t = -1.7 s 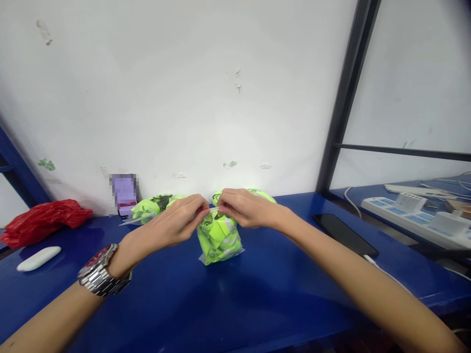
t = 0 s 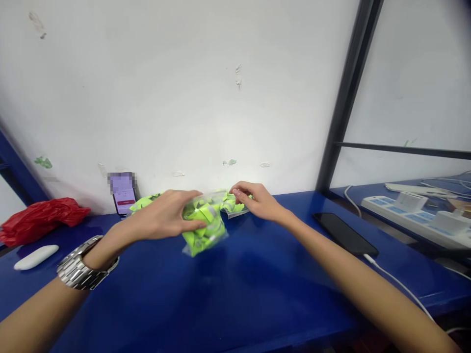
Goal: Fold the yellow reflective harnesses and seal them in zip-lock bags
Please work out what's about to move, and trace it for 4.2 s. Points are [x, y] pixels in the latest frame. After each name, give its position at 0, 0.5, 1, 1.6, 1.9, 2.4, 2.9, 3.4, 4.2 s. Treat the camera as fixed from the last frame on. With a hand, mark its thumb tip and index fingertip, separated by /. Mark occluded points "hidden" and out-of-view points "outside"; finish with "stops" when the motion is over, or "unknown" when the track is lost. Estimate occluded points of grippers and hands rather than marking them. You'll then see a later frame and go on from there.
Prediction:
sealed zip-lock bag with yellow harness: [205, 226] [205, 209] [201, 204] stops
yellow reflective harness with black buckle: [233, 204] [233, 204] [231, 212] [230, 215] [229, 216] [227, 219] [218, 222] [215, 232] [219, 238]
clear zip-lock bag: [233, 206] [233, 206] [231, 213] [229, 218] [229, 219] [226, 223] [216, 228] [217, 232] [225, 217]
left hand: [205, 222]/[207, 199] [202, 216]/[212, 214] [206, 221]/[209, 214] [220, 233]/[221, 245] [218, 234]/[221, 245] [212, 239]/[207, 247] [198, 229]/[191, 237] [208, 246]/[215, 235] [214, 257]/[214, 237]
right hand: [236, 193]/[231, 197] [245, 216]/[238, 216] [232, 226]/[236, 230] [224, 240]/[227, 239] [226, 234]/[229, 242] [238, 223]/[241, 225] [236, 217]/[234, 212] [236, 219]/[241, 227] [249, 199]/[248, 207]

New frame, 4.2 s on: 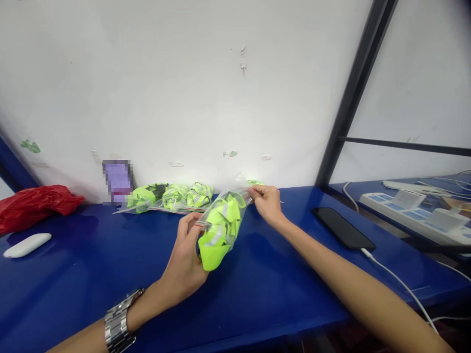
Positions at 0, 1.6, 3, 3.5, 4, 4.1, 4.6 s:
yellow reflective harness with black buckle: [221, 229] [171, 220] hidden [168, 187] [194, 192] [194, 195] [209, 213]
clear zip-lock bag: [227, 208] [228, 198] [237, 196] stops
left hand: [214, 249]/[215, 228] [142, 218]/[145, 203] unknown
right hand: [251, 191]/[249, 199] [226, 206]/[225, 197] [233, 200]/[230, 185] [201, 236]/[201, 224] [233, 223]/[230, 219] [237, 219]/[231, 215] [214, 234]/[217, 224]

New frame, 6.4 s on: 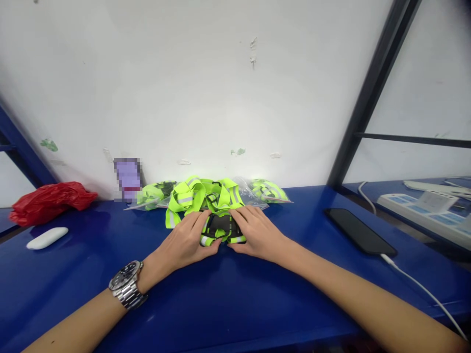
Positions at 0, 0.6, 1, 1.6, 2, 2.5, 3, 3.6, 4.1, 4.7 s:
yellow reflective harness with black buckle: [209, 208] [209, 209] [208, 208] [206, 207] [207, 207] [205, 207] [205, 208] [212, 217] [207, 222] [203, 221]
left hand: [215, 236]/[213, 213] [213, 232]/[209, 208] [215, 236]/[212, 213] [230, 252]/[244, 246] [221, 231]/[223, 232] [208, 196]/[216, 198] [208, 203]/[203, 193] [215, 236]/[220, 224] unknown
right hand: [233, 244]/[228, 217] [240, 230]/[237, 211] [242, 233]/[231, 211] [238, 228]/[235, 209] [240, 227]/[239, 208] [233, 232]/[230, 215] [216, 232]/[206, 214] [240, 229]/[233, 233] [227, 268]/[226, 254] [215, 246]/[214, 241]

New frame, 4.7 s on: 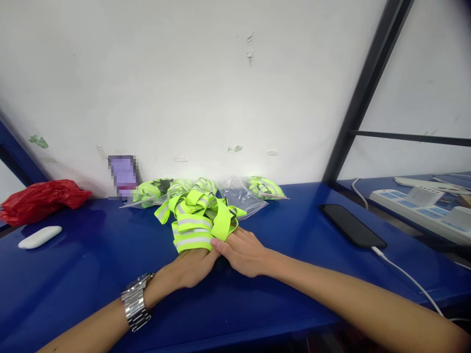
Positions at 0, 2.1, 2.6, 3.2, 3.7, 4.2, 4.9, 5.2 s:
yellow reflective harness with black buckle: [202, 218] [216, 213] [221, 225] [232, 218] stops
right hand: [213, 241]/[212, 237] [207, 166]/[208, 163] [207, 169]/[211, 165] [228, 268]/[218, 245] [230, 258]/[222, 242] [235, 249]/[237, 253] [231, 249]/[235, 238] [231, 261]/[232, 242]

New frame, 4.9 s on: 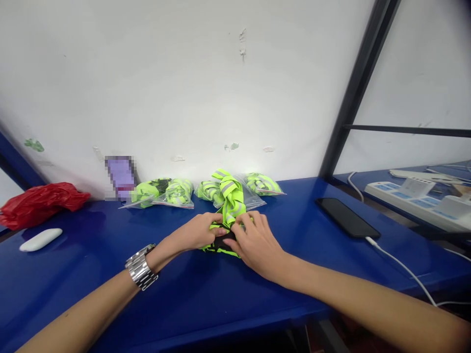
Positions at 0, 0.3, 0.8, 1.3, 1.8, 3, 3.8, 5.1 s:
yellow reflective harness with black buckle: [227, 216] [229, 215] [225, 225] [219, 230] [216, 230] [213, 220] [216, 239] [211, 235]
left hand: [225, 231]/[221, 235] [221, 232]/[219, 229] [212, 239]/[219, 226] [215, 231]/[213, 235] [207, 234]/[206, 239] [215, 238]/[217, 231] [210, 230]/[211, 233] [213, 217]/[208, 221]
right hand: [227, 244]/[231, 233] [227, 256]/[229, 238] [233, 232]/[240, 237] [230, 258]/[227, 228] [228, 237]/[233, 237] [223, 240]/[222, 224] [220, 234]/[225, 230] [210, 253]/[218, 224]

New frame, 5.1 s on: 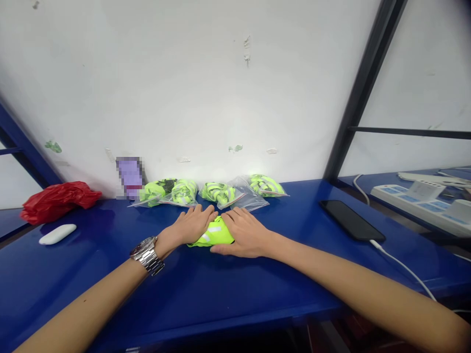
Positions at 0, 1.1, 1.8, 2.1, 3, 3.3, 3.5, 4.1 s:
yellow reflective harness with black buckle: [215, 232] [220, 227] [224, 211] [229, 207] [232, 198] [234, 191] [230, 206] [226, 221]
left hand: [216, 215]/[212, 219] [212, 243]/[221, 221] [218, 218]/[221, 194] [221, 194]/[225, 182] [216, 187]/[220, 172] [218, 177]/[224, 176] [228, 194]/[232, 199] [237, 222]/[233, 217]
right hand: [214, 249]/[222, 222] [221, 246]/[221, 222] [225, 223]/[237, 203] [227, 216]/[235, 203] [221, 208]/[230, 189] [232, 209]/[238, 183] [236, 221]/[230, 191] [235, 235]/[221, 204]

